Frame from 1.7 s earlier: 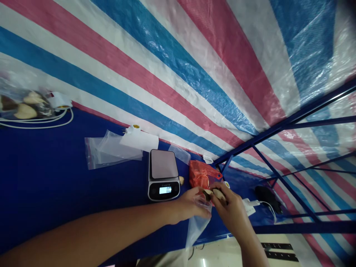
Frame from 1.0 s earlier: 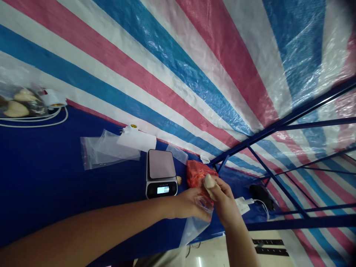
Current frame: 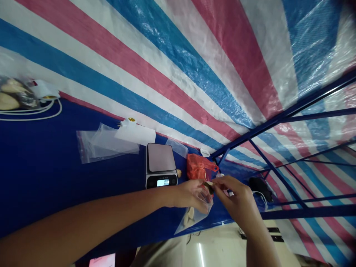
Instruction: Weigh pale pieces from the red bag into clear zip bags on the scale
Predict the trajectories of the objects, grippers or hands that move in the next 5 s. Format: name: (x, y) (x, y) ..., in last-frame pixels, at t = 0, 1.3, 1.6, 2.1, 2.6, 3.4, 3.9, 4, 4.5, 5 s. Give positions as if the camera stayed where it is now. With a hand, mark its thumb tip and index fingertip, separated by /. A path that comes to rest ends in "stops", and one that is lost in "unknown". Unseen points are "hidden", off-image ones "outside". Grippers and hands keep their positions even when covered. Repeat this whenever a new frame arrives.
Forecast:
clear zip bag: (193, 214) (166, 159) stops
handful of pale pieces: (199, 200) (161, 156) stops
small pale piece: (179, 173) (179, 173) (180, 172) (187, 162) (171, 160) stops
left hand: (211, 222)/(212, 195) (146, 139)/(141, 144) stops
right hand: (214, 186)/(210, 184) (183, 169)/(182, 169) (181, 172)/(183, 175) (190, 160)/(192, 161) (193, 155)/(187, 161) (205, 173)/(204, 171) (205, 173)/(203, 170) (205, 173)/(203, 170) (208, 171)/(207, 170) (207, 169)/(204, 169)

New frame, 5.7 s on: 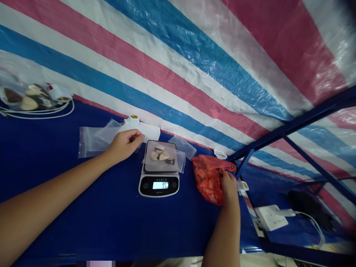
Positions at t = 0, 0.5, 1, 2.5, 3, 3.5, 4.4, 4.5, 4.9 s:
flat pale piece: hidden (227, 169) (238, 177) hidden hidden hidden (193, 165) (193, 165) (188, 161)
left hand: (145, 137)/(140, 143) (145, 137)/(140, 144) (145, 137)/(141, 144) (138, 140)/(132, 147) (138, 141)/(132, 147) (139, 140)/(134, 147) (142, 139)/(137, 146) stops
right hand: (221, 169)/(218, 172) (226, 167)/(225, 166) (236, 176)/(234, 175) unknown

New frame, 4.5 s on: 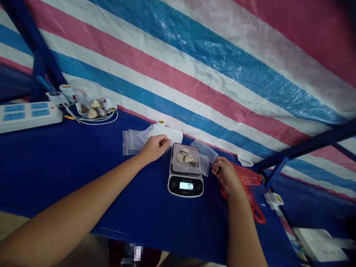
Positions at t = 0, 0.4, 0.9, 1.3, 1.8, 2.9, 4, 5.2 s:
red plastic bag: (245, 185) (245, 185) (245, 185) (245, 185) (245, 185) (245, 185) (245, 185) (227, 178)
flat pale piece: (217, 168) (212, 164) (209, 166) (197, 168) (197, 168) (197, 168) (253, 188) hidden
left hand: (170, 141)/(165, 148) (170, 141)/(165, 147) (169, 141)/(164, 147) (169, 141)/(164, 147) (166, 136)/(161, 134) (169, 142)/(156, 149) (168, 137)/(168, 137) (243, 213)/(245, 210)
right hand: (214, 165)/(218, 161) (210, 162)/(212, 159) (210, 162)/(214, 166) (212, 163)/(211, 164) (212, 160)/(214, 164) (207, 170)/(205, 169) (255, 185)/(257, 187) (240, 196)/(228, 180)

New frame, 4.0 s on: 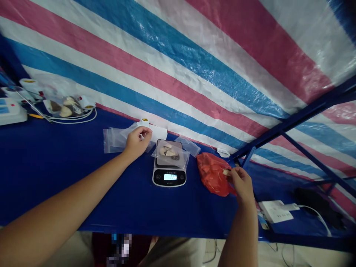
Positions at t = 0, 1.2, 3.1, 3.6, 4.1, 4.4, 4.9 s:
red plastic bag: (214, 174) (215, 168) (218, 169) (218, 169) (220, 168) (220, 165) (221, 164)
left hand: (151, 134)/(151, 134) (217, 193)/(219, 191) (208, 192)/(210, 189) (207, 187)/(207, 185) (205, 183)/(205, 183) (204, 177)/(206, 177) (204, 177)/(205, 178)
right hand: (227, 170)/(229, 172) (216, 181)/(207, 169) unknown

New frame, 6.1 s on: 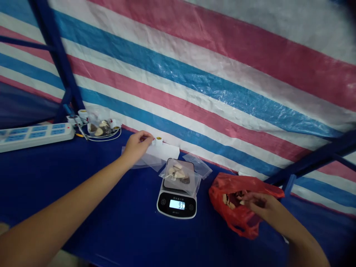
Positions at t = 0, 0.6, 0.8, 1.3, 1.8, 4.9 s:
left hand: (152, 138)/(152, 139) (154, 154)/(155, 151) (155, 154)/(156, 152) (155, 154)/(155, 152) (154, 157)/(157, 155) outside
right hand: (241, 200)/(240, 202) (211, 177)/(210, 180) (214, 179)/(214, 182) (216, 183)/(214, 183) (214, 184)/(212, 182) unknown

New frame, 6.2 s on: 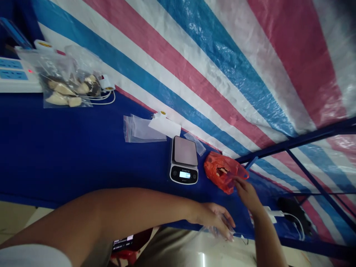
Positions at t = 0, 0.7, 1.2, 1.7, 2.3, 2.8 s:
clear zip bag: (205, 239) (204, 235) (214, 219) (230, 208) (216, 212) (230, 198)
handful of pale pieces: hidden (221, 162) (233, 183) (247, 199) (235, 199) (224, 206)
left hand: (227, 252)/(232, 228) (227, 241)/(230, 225) (228, 238)/(231, 210) (249, 224)/(249, 183) (241, 225)/(251, 191) (232, 175)/(242, 202)
right hand: (232, 178)/(229, 178) (217, 164)/(219, 158) (233, 187)/(227, 176) (254, 206)/(249, 195) (244, 202)/(233, 196) (252, 186)/(250, 192)

